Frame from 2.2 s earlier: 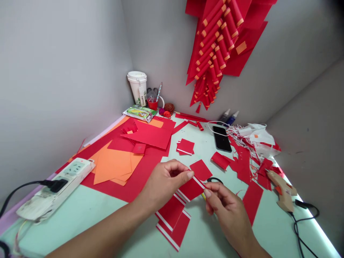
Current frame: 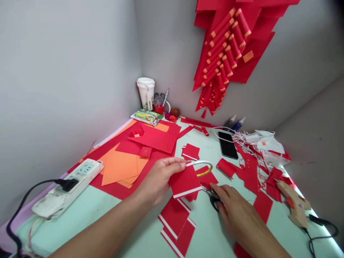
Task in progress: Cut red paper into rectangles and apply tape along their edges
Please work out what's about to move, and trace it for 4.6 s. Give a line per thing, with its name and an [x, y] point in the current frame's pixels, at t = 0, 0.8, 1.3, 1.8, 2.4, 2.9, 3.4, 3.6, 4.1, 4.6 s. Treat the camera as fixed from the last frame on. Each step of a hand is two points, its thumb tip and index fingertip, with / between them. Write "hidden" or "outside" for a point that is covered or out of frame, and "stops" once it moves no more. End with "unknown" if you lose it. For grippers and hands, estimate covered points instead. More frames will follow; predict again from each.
red paper rectangle with white taped edges: [185, 182] [183, 182] [186, 187] [189, 189] [188, 188] [185, 186] [183, 188] [190, 204] [187, 221] [181, 224]
thin white tape roll with yellow core: [200, 168] [197, 166] [202, 171] [205, 174] [206, 174] [204, 170] [204, 179] [211, 201] [220, 184] [216, 185]
black-handled scissors: [211, 195] [203, 204] [204, 202] [205, 201] [205, 200] [208, 201] [224, 188] [223, 187] [226, 195] [226, 195]
left hand: [189, 165]/[189, 165] [188, 164]/[185, 166] [191, 168]/[189, 172] [194, 172]/[192, 175] [194, 171]/[192, 175] [190, 167]/[189, 168] [192, 171]/[189, 174] [203, 189]/[199, 192] [198, 205]/[197, 215] [193, 192]/[187, 174]
right hand: [224, 204]/[210, 186] [212, 216]/[197, 198] [211, 214]/[200, 193] [211, 209]/[201, 192] [211, 210]/[201, 192] [225, 216]/[203, 198] [230, 191]/[223, 180] [231, 189]/[221, 181] [234, 188]/[225, 187] [226, 187]/[220, 186]

